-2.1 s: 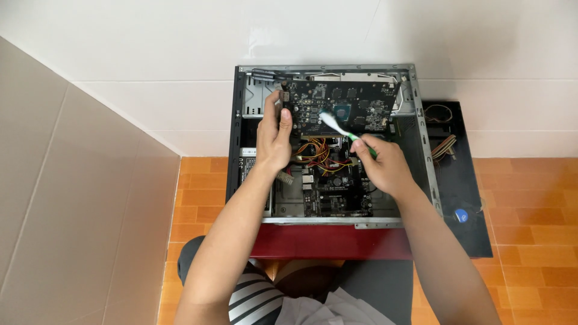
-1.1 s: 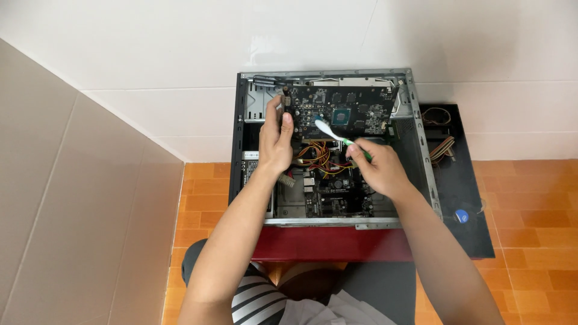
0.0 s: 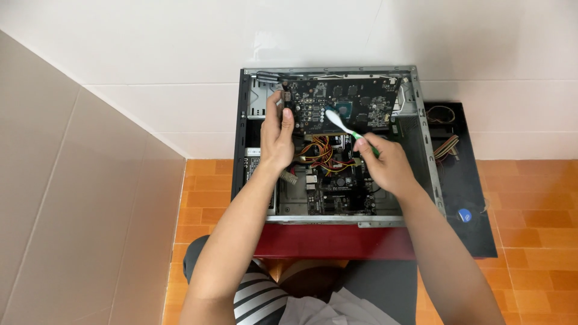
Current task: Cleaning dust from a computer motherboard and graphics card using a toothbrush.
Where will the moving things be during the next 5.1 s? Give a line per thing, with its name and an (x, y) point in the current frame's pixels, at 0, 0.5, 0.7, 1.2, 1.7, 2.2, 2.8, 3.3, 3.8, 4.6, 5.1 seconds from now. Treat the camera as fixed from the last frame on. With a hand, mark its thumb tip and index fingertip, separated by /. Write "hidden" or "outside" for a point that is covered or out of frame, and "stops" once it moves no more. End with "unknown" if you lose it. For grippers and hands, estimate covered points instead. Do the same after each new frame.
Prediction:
black graphics card: (340, 106) (340, 105) (339, 104) (337, 100) (335, 94) (337, 98) stops
green and white toothbrush: (352, 133) (352, 132) (348, 137) (356, 131) (367, 123) (359, 128) (365, 124) (357, 128) (361, 126) (359, 129) (371, 122)
left hand: (286, 112)/(282, 95) (282, 111)/(280, 95) (281, 111)/(279, 96) (278, 108)/(279, 91) (275, 108)/(276, 91) (276, 107)/(276, 91) (276, 105)/(278, 89) (276, 107)/(277, 89) (283, 112)/(284, 94) stops
right hand: (359, 142)/(360, 159) (359, 143)/(361, 160) (355, 145)/(359, 164) (362, 141)/(358, 154) (371, 134)/(362, 146) (365, 139)/(359, 152) (370, 135)/(362, 148) (363, 139)/(357, 152) (367, 136)/(360, 150) (365, 138)/(364, 154) (374, 135)/(370, 153)

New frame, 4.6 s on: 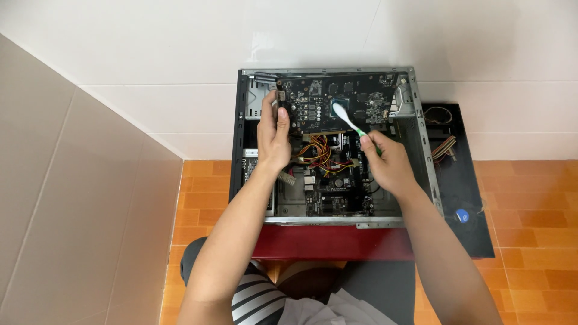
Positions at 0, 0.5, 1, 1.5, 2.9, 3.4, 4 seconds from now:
green and white toothbrush: (358, 130) (369, 123) (360, 129) (351, 137) (350, 138) (360, 131) (358, 131)
left hand: (281, 109)/(279, 90) (280, 110)/(276, 91) (275, 111)/(277, 96) (271, 110)/(275, 95) (269, 106)/(273, 93) (270, 104)/(270, 87) (269, 103)/(258, 84)

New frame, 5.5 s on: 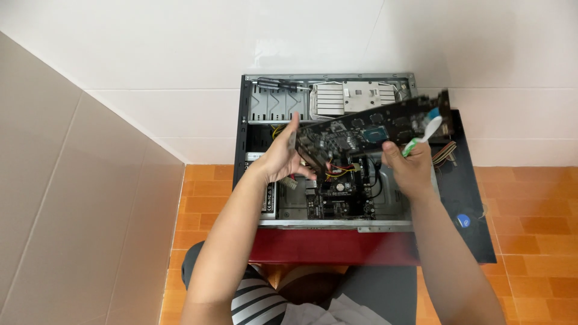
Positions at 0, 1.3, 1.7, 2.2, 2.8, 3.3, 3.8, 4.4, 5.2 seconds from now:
black graphics card: (368, 133) (365, 110) (360, 114) (344, 118) (337, 121) stops
green and white toothbrush: (420, 140) (456, 140) (439, 124) (409, 128) (396, 132) (393, 133) (393, 132) (404, 129) (404, 131)
left hand: (294, 109)/(326, 134) (305, 122)/(291, 91) (306, 119)/(294, 94) (285, 107)/(278, 89) (276, 102)/(274, 86) stops
right hand: (384, 139)/(388, 168) (444, 140)/(410, 106) (408, 128)/(400, 127) (391, 129)/(378, 138) (379, 135)/(368, 149) (375, 134)/(367, 166) (376, 133)/(371, 165) (381, 131)/(373, 157) (382, 131)/(377, 153)

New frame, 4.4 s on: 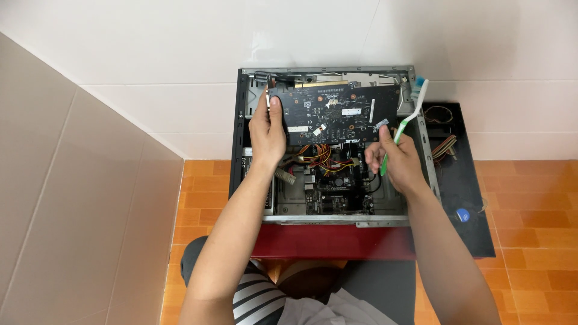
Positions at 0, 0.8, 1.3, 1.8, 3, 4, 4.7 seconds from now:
black graphics card: (337, 115) (337, 114) (336, 114) (337, 114) (337, 116) (324, 101) (325, 103)
green and white toothbrush: (404, 124) (404, 125) (405, 125) (404, 123) (406, 124) (370, 122) (364, 124)
left hand: (272, 98)/(271, 80) (271, 99)/(271, 81) (272, 99)/(271, 81) (272, 100)/(271, 83) (271, 99)/(272, 80) (264, 103)/(258, 83) (266, 103)/(258, 81)
right hand: (381, 125)/(373, 152) (382, 125)/(376, 148) (383, 128)/(381, 149) (386, 124)/(381, 150) (392, 122)/(381, 153) (374, 130)/(367, 150) (370, 134)/(359, 145)

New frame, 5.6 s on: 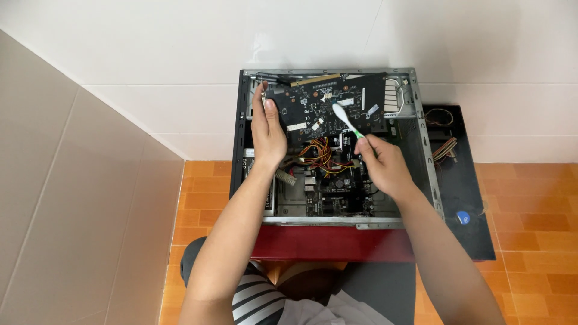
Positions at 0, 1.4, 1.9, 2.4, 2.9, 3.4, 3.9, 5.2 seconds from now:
green and white toothbrush: (356, 132) (349, 141) (346, 142) (354, 133) (355, 132) (354, 133) (354, 135) (350, 137)
right hand: (362, 142)/(357, 159) (353, 147)/(354, 167) (349, 148)/(352, 169) (359, 143)/(353, 160) (362, 142)/(354, 158) (360, 143)/(357, 160) (361, 144)/(349, 153) (356, 146)/(350, 160)

